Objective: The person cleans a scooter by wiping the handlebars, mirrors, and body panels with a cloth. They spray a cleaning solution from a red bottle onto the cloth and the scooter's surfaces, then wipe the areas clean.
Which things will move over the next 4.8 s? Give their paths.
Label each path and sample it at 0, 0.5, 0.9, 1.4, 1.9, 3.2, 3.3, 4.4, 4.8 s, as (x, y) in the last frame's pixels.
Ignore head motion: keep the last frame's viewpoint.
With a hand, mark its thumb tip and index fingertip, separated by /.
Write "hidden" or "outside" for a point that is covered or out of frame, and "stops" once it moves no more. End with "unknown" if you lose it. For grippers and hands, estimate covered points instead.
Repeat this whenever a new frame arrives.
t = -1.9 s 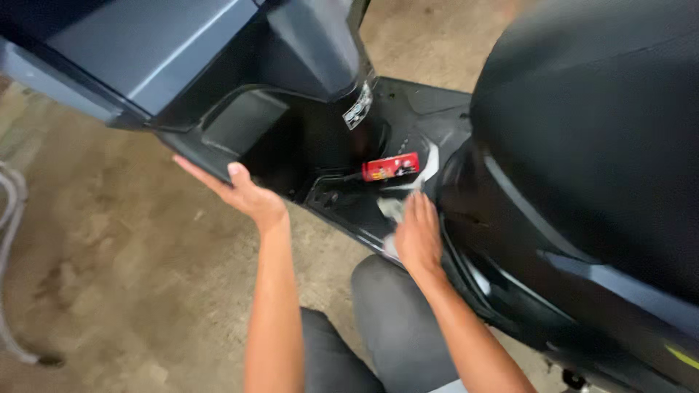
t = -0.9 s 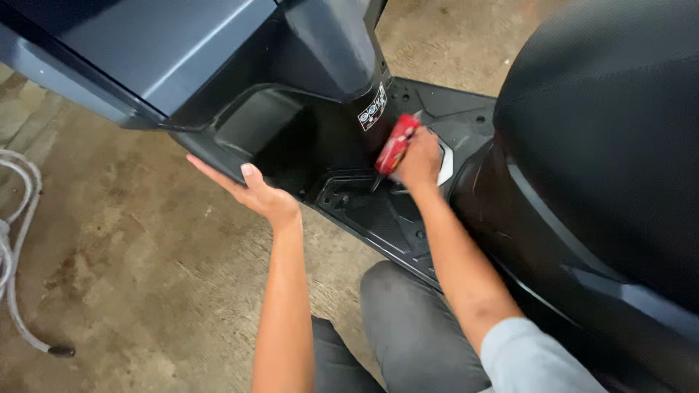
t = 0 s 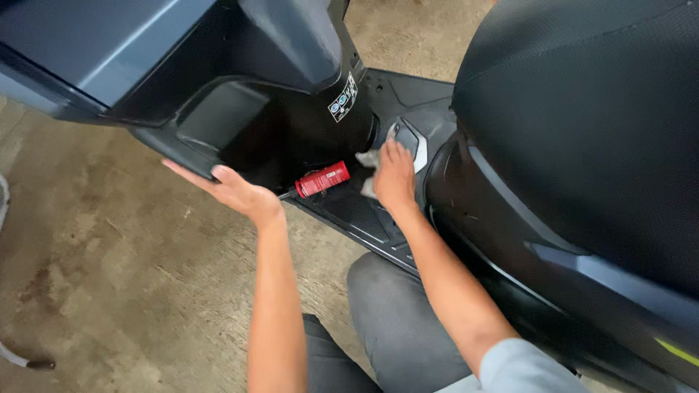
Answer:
grey cleaning cloth: (372, 166) (370, 167) (362, 193) (403, 178) (420, 190) (429, 155) (437, 147) (434, 103) (431, 134)
left hand: (219, 171)/(172, 163) (261, 168)/(231, 181) (288, 175)/(236, 175) (416, 199)/(416, 172) (420, 193)/(416, 174) (420, 163)/(426, 148) (428, 154)/(438, 139) (429, 124)/(446, 115) (430, 163)/(427, 141)
right hand: (382, 170)/(386, 146) (381, 164)/(388, 141) (367, 204)/(367, 178) (431, 262)/(425, 234) (448, 283)/(437, 269) (401, 233)/(405, 217) (396, 236)/(403, 223) (383, 252)/(385, 221) (382, 246)/(387, 217)

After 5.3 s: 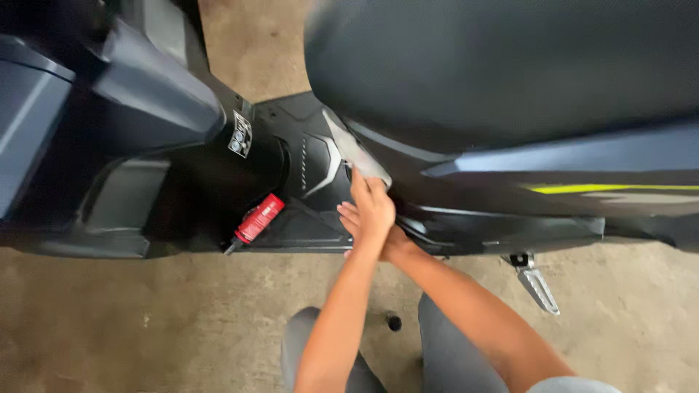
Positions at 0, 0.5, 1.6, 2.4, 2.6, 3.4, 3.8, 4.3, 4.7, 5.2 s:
grey cleaning cloth: (356, 153) (340, 152) (342, 130) (351, 150) (338, 157) (380, 175) (335, 139) (342, 152) (346, 152) (340, 142)
left hand: (367, 176)/(369, 168) (340, 168)/(341, 165) (334, 123)/(345, 112) (351, 171)/(341, 148) (343, 175)/(336, 156) (387, 205)/(362, 192) (349, 164)/(335, 148) (376, 178)/(352, 170) (378, 174)/(361, 163) (382, 168)/(353, 148)
right hand: (349, 251)/(344, 215) (347, 256)/(340, 215) (345, 255)/(335, 216) (344, 253)/(339, 221) (344, 255)/(341, 223) (341, 251)/(339, 210) (339, 236)/(334, 213) (333, 247)/(331, 208) stops

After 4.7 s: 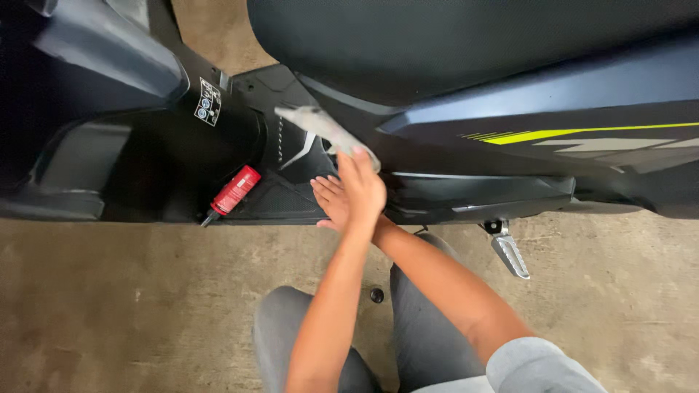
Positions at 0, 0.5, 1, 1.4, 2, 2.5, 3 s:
grey cleaning cloth: (328, 130) (319, 119) (332, 149) (275, 193) (244, 242) (242, 238) (265, 229)
red spray bottle: (235, 191) (235, 191) (235, 191) (235, 191) (210, 185) (239, 193) (306, 231)
left hand: (360, 152)/(344, 141) (363, 145)/(333, 126) (345, 174)/(336, 163) (267, 213)/(266, 201) (227, 252)/(231, 233) (229, 252)/(232, 232) (249, 243)/(255, 219)
right hand: (320, 225)/(316, 187) (322, 226)/(318, 187) (322, 222)/(319, 194) (324, 213)/(312, 190) (236, 196)/(218, 170) (252, 205)/(254, 183) (300, 225)/(305, 221)

